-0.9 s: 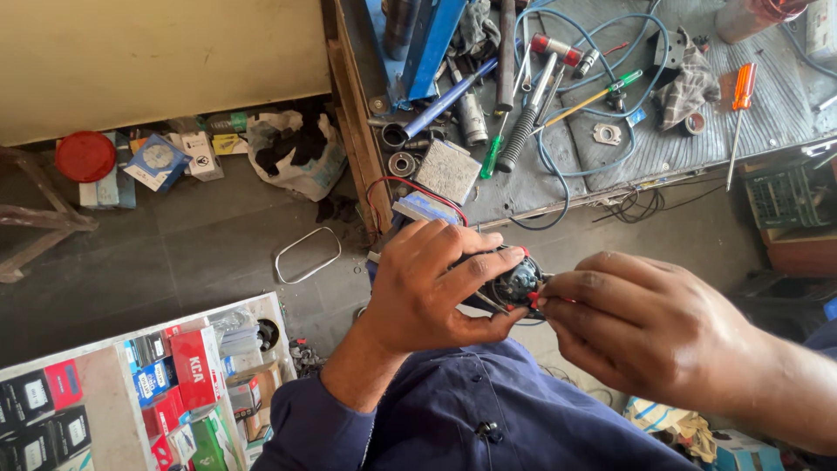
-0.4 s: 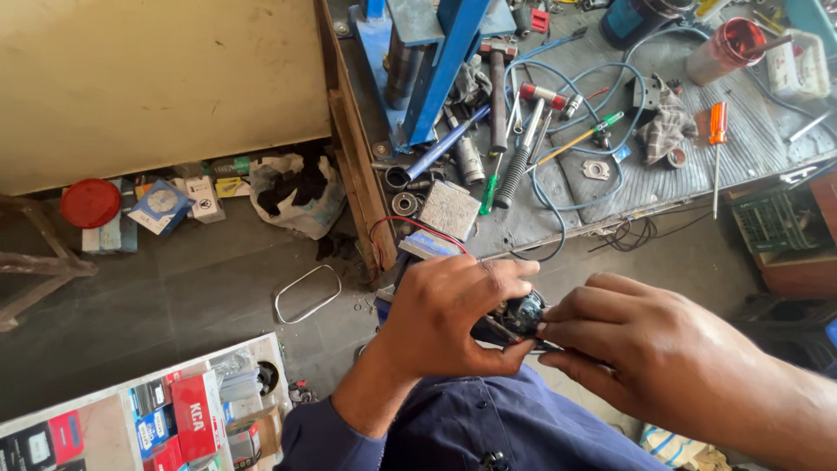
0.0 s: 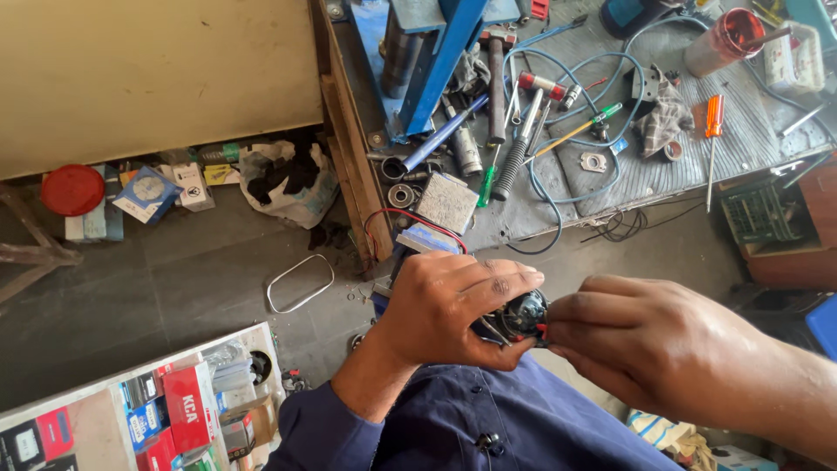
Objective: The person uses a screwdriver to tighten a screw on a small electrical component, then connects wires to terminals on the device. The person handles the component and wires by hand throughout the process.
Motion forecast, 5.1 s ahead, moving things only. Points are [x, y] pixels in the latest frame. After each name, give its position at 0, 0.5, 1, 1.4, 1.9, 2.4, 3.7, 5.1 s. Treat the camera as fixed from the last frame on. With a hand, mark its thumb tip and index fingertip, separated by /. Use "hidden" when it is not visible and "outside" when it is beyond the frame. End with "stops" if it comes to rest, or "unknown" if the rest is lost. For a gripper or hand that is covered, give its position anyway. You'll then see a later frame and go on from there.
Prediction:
black motor assembly with red connector: [523, 317] [523, 315] [525, 314] [524, 315] [524, 315] [524, 319] [536, 313] [560, 295]
left hand: [533, 335]/[537, 276] [532, 331]/[530, 272] [535, 331]/[535, 272] [532, 331]/[532, 278] [528, 329]/[530, 277] [530, 335]/[531, 281] [534, 360]/[544, 276] [630, 339]/[581, 328]
right hand: [576, 365]/[554, 337] [567, 353]/[556, 330] [571, 352]/[562, 330] [573, 354]/[563, 331] [574, 355]/[570, 334] [585, 370]/[566, 338] [630, 374]/[613, 260] [607, 310]/[601, 306]

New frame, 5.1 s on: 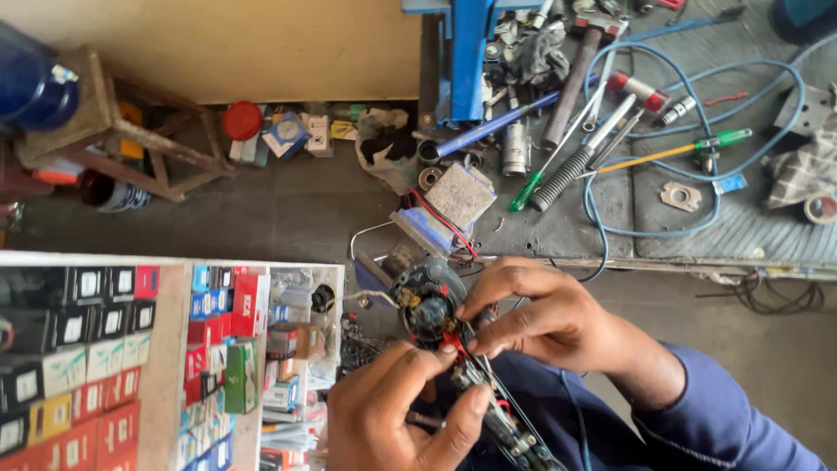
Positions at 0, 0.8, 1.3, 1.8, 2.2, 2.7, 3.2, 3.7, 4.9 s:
black motor assembly with red connector: [432, 315] [439, 309] [443, 297] [439, 273] [431, 266] [426, 264] [430, 259] [433, 256] [442, 271]
thin metal screwdriver: [426, 420] [444, 405] [483, 366] [501, 330] [506, 352] [516, 330] [526, 309] [536, 295] hidden
short white wire lead: [485, 365] [475, 305] [497, 276] stops
left hand: [485, 392]/[449, 360] [492, 377]/[447, 330] [514, 356]/[456, 331] [519, 346]/[458, 329] [503, 324]/[445, 306] [502, 329]/[454, 311] [491, 327]/[456, 317] [505, 330]/[453, 306] [437, 306]/[397, 275]
right hand: [491, 353]/[481, 345] [489, 292]/[479, 290] [511, 302]/[446, 261] [461, 252]/[426, 253] [478, 260]/[416, 247] [476, 256]/[394, 237] [467, 233]/[395, 239] [463, 233]/[394, 232] [456, 250]/[410, 230]

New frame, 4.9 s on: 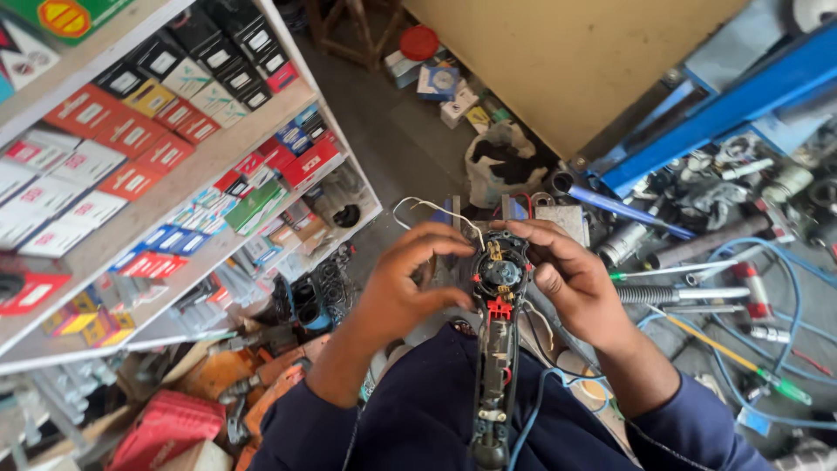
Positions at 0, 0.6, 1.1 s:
left hand: [473, 297]/[466, 248] [463, 325]/[444, 285] [461, 314]/[440, 285]
right hand: [530, 273]/[506, 228] [517, 278]/[495, 234] [507, 271]/[491, 236]

